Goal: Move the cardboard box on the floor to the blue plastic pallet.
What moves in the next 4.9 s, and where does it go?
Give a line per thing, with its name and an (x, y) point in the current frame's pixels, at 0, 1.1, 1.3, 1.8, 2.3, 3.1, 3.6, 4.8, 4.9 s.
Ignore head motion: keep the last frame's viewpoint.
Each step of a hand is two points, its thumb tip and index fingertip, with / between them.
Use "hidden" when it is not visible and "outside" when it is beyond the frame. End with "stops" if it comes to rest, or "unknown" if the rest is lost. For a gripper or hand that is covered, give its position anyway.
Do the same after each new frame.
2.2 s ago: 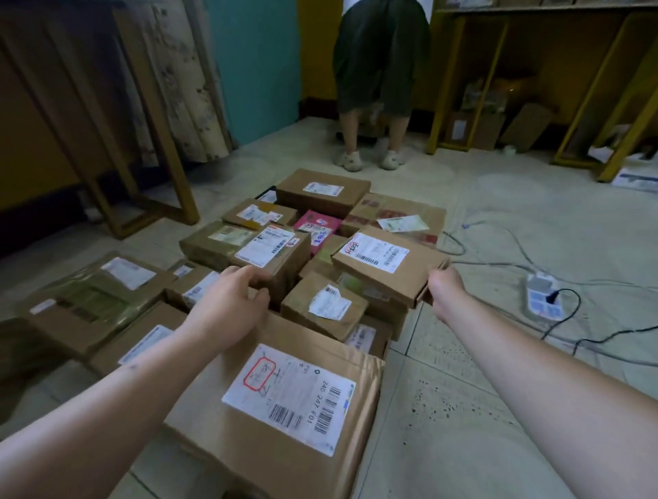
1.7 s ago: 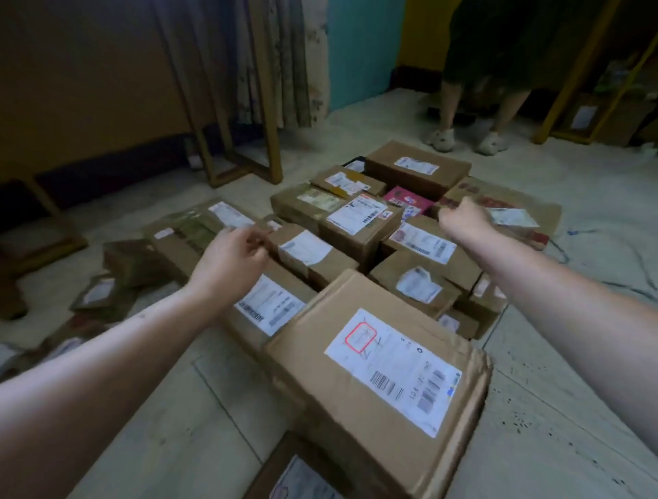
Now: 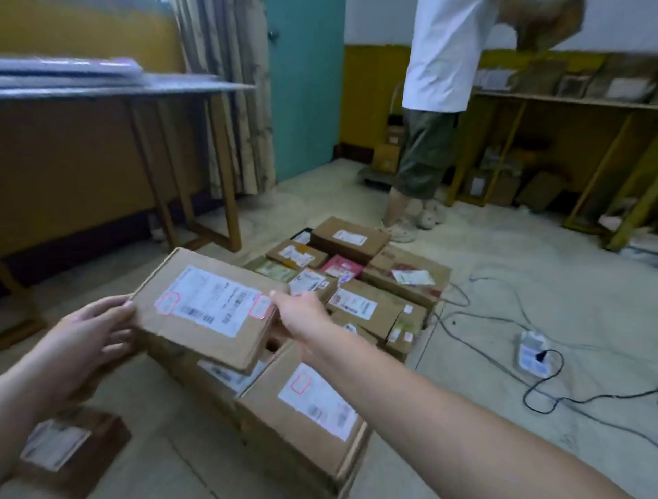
flat cardboard box with two red-outlined stickers: (206, 307) (390, 310) (407, 318) (405, 367) (382, 353) (360, 344) (360, 344) hidden hidden
small taped cardboard box with torn label: (353, 330) (354, 346) (350, 333) (338, 311) (343, 329) (349, 332) (335, 326) hidden hidden
left hand: (136, 304)/(147, 298) (331, 355)/(369, 321) (340, 348)/(366, 310) (329, 329)/(349, 283) (335, 346)/(356, 302) (330, 348)/(344, 303) (346, 340)/(315, 317) outside outside
right hand: (269, 293)/(274, 302) (423, 322)/(427, 322) (440, 332)/(445, 332) (440, 381)/(440, 382) (406, 352)/(412, 362) (366, 332)/(372, 324) (341, 317)/(343, 303) (16, 404)/(31, 373) (49, 414)/(73, 379)

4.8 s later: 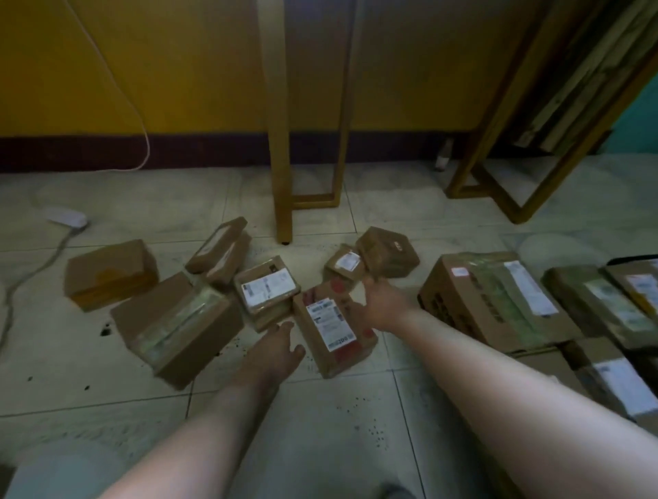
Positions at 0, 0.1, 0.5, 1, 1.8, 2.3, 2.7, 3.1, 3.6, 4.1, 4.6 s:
cardboard box with red circles: (334, 326) (334, 323) (333, 323) (492, 162) (634, 288) (656, 273) stops
small cardboard box with blue-cornered label: (388, 252) (388, 252) (388, 252) (388, 252) (388, 252) (388, 252) (388, 252) (387, 249) (429, 223) (481, 192) (572, 267)
left hand: (303, 342)/(292, 319) (306, 324)/(301, 305) unknown
right hand: (348, 298)/(359, 272) (350, 312)/(369, 288) (354, 330)/(374, 323) (547, 166)/(551, 164) outside (585, 222)/(613, 215) (442, 189)/(456, 184) (390, 228)/(404, 219) unknown

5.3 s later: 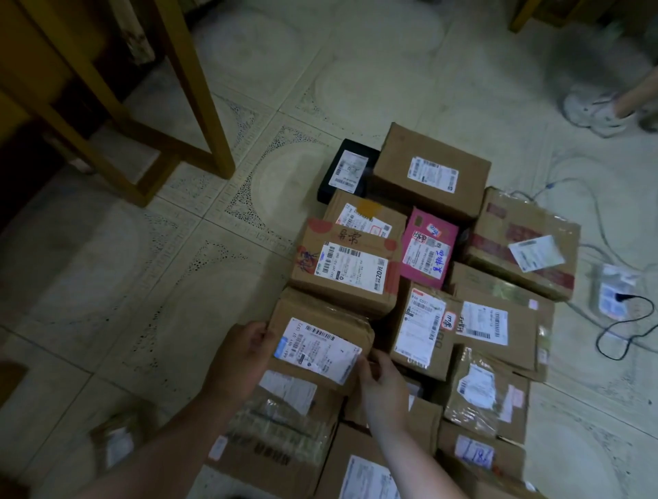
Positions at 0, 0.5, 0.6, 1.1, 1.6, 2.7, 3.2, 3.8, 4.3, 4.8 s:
small cardboard box with yellow-stained label: hidden hidden hidden hidden outside outside outside (380, 374) (531, 280) (463, 234)
left hand: (277, 327)/(283, 338) (291, 318)/(281, 333) (287, 324)/(275, 346) (49, 488)/(46, 476) outside outside outside (320, 368)/(304, 345) (492, 284)/(466, 252) (399, 262)/(387, 240)
right hand: (361, 354)/(359, 347) (359, 340)/(361, 340) (360, 345)/(360, 343) (95, 316)/(144, 293) outside outside outside (426, 344)/(435, 321) (534, 334)/(565, 288) (442, 253)/(477, 267)

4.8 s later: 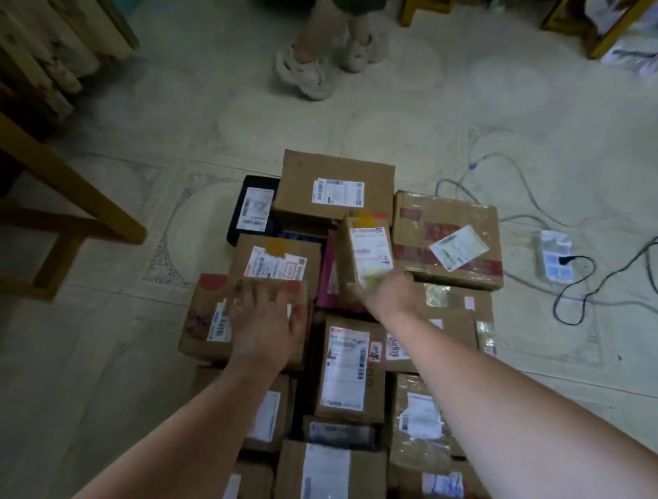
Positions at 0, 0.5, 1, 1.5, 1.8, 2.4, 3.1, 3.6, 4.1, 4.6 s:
small cardboard box with yellow-stained label: (366, 257) (346, 269) (344, 278) stops
left hand: (298, 310)/(286, 287) (302, 346)/(281, 302) (184, 173)/(131, 95) unknown
right hand: (349, 283)/(394, 285) (324, 282)/(367, 282) (255, 51)/(333, 48) unknown

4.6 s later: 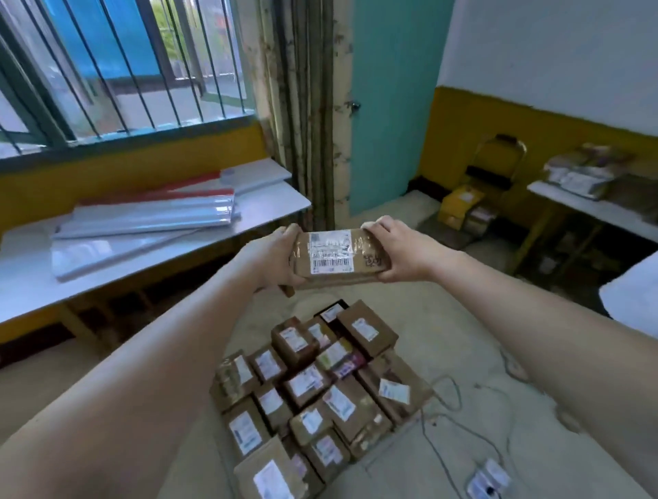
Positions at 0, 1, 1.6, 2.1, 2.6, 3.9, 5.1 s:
narrow cardboard box with barcode label and handwriting: (339, 253) (329, 298) (315, 324) stops
left hand: (314, 285)/(304, 234) (307, 328)/(297, 320) (297, 330)/(285, 322) (164, 192)/(132, 188) outside outside unknown
right hand: (369, 279)/(364, 224) (329, 307)/(345, 297) (302, 300)/(314, 291) (139, 143)/(154, 130) unknown

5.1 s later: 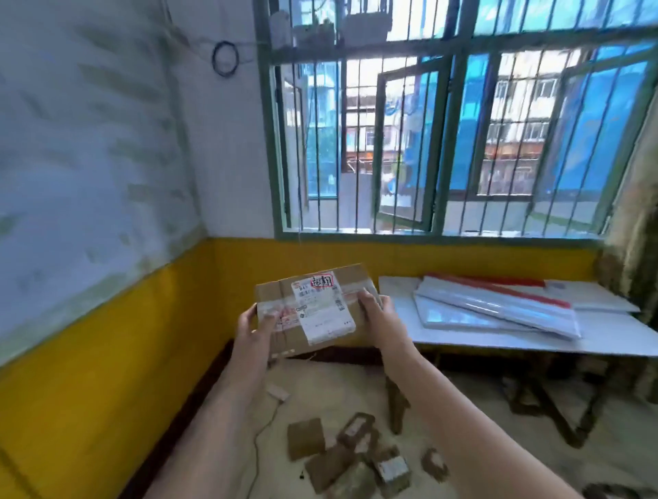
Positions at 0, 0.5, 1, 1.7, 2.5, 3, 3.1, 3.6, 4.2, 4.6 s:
cardboard box with red-and-white tape: (317, 310) outside outside outside outside outside outside outside hidden hidden
left hand: (277, 303)/(263, 301) outside outside outside outside outside outside outside (645, 463)/(602, 439) (568, 426)/(519, 396)
right hand: (359, 289)/(362, 297) outside outside outside outside outside outside outside (651, 403)/(644, 381) (552, 332)/(529, 310)

